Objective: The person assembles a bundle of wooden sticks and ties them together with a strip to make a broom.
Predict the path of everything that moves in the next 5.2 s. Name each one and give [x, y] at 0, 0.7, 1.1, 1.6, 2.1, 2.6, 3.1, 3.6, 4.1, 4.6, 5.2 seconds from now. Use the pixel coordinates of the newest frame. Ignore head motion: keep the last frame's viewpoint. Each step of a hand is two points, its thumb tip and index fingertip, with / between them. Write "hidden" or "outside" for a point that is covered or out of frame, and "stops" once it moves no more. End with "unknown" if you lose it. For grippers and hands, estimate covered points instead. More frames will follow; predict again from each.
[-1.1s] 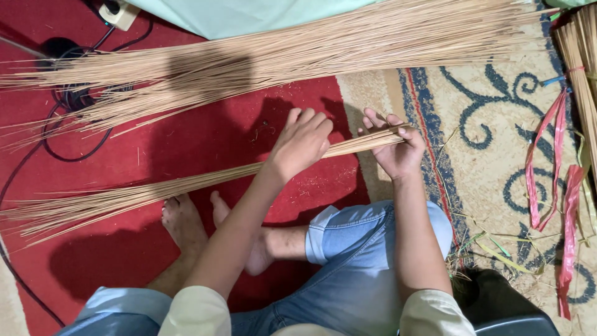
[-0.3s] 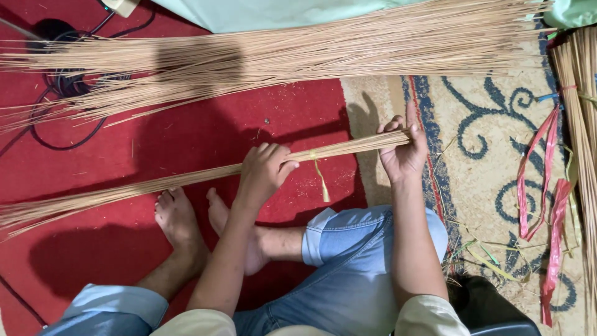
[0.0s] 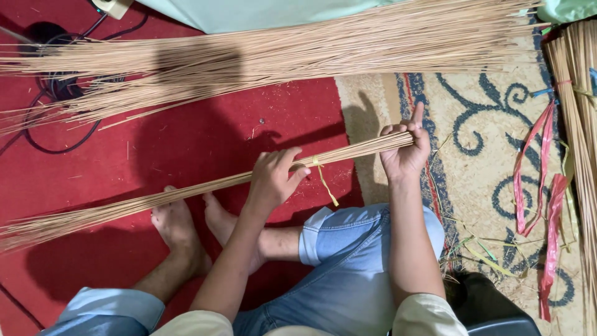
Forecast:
thin stick bundle tied with yellow strip: [224, 183] [229, 185] [230, 194] [235, 186] [233, 185] [233, 186] [227, 186] [226, 185] [229, 180] [231, 187] [230, 188]
left hand: [310, 172]/[302, 153] [346, 168]/[345, 157] [347, 186]/[344, 177] [345, 168]/[342, 164] [369, 148]/[367, 149] [336, 144]/[339, 150] [303, 166]/[304, 160] [307, 158]/[302, 160] [286, 170]/[288, 168] [290, 175]/[275, 189] [294, 174]/[274, 189]
right hand: [415, 127]/[421, 105] [457, 130]/[441, 100] [419, 131]/[367, 127] [439, 135]/[436, 114] [405, 138]/[423, 118] [404, 140]/[420, 116] [404, 138]/[419, 112] [404, 133]/[417, 111] [438, 124]/[432, 110] [437, 126]/[394, 117] [428, 130]/[418, 113]

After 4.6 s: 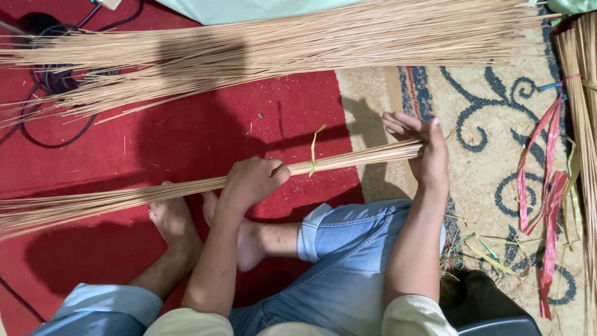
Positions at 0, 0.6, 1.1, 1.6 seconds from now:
thin stick bundle tied with yellow strip: [229, 182] [228, 183] [223, 186] [217, 181]
left hand: [290, 170]/[274, 184] [293, 168]/[273, 183] [291, 165]/[271, 187] [299, 173]/[288, 171]
right hand: [441, 120]/[396, 112] [431, 125]/[422, 107] [423, 123]/[371, 129] [400, 119]/[386, 130]

